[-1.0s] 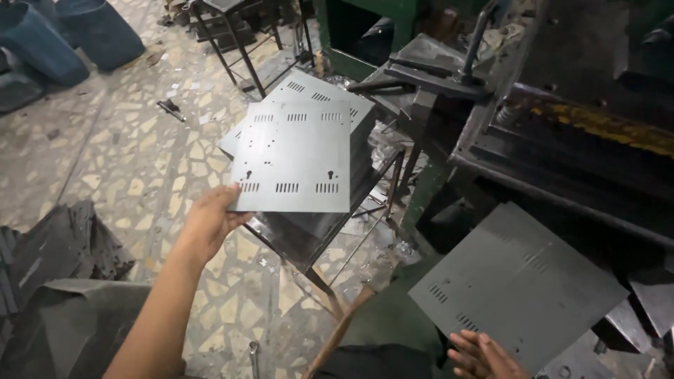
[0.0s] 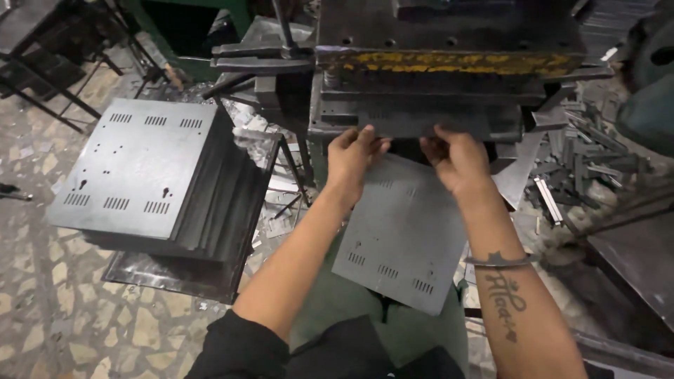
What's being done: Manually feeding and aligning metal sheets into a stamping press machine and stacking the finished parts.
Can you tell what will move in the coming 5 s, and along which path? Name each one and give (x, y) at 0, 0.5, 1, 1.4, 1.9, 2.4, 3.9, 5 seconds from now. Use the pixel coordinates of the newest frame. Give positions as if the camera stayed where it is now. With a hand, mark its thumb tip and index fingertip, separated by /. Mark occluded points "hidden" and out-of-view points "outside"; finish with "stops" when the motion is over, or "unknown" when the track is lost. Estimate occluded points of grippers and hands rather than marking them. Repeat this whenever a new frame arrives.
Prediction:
slotted grey metal sheet: (423, 114) (408, 110) (401, 112) (403, 110) (405, 118) (412, 169) (416, 220) (394, 227)
slotted grey metal sheet: (137, 166) (137, 166) (137, 166) (137, 166) (137, 166) (137, 166) (126, 179) (142, 157)
left hand: (368, 127)/(360, 132) (347, 123)/(344, 127) (346, 123)/(342, 126) (346, 123)/(344, 126) (348, 124)/(346, 126) (350, 217)/(354, 201) (84, 242)/(99, 235) (67, 234)/(91, 224)
right hand: (442, 123)/(443, 127) (418, 124)/(422, 129) (416, 125)/(419, 128) (415, 123)/(419, 125) (417, 125)/(418, 130) (421, 217)/(412, 223) (423, 272)/(407, 275) (398, 276)/(382, 280)

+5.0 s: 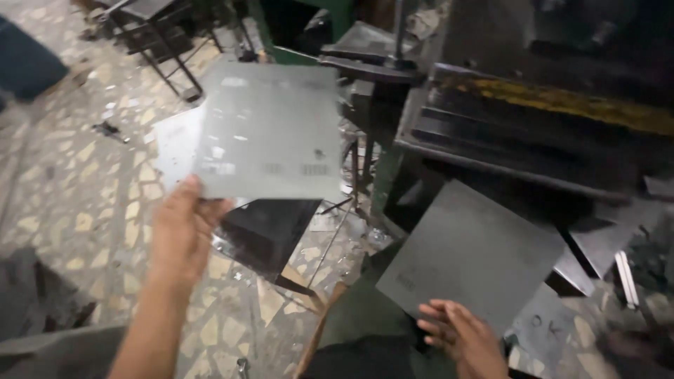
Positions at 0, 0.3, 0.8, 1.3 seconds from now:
slotted grey metal sheet: (471, 258) (494, 274) stops
slotted grey metal sheet: (270, 131) (453, 181) (526, 151) (511, 147)
left hand: (193, 181)/(209, 177) (365, 206)/(380, 211) (459, 153)/(465, 158) (443, 151)/(451, 155)
right hand: (455, 308)/(435, 306) (465, 280)/(452, 267) (544, 168)/(540, 175) (527, 165)/(523, 173)

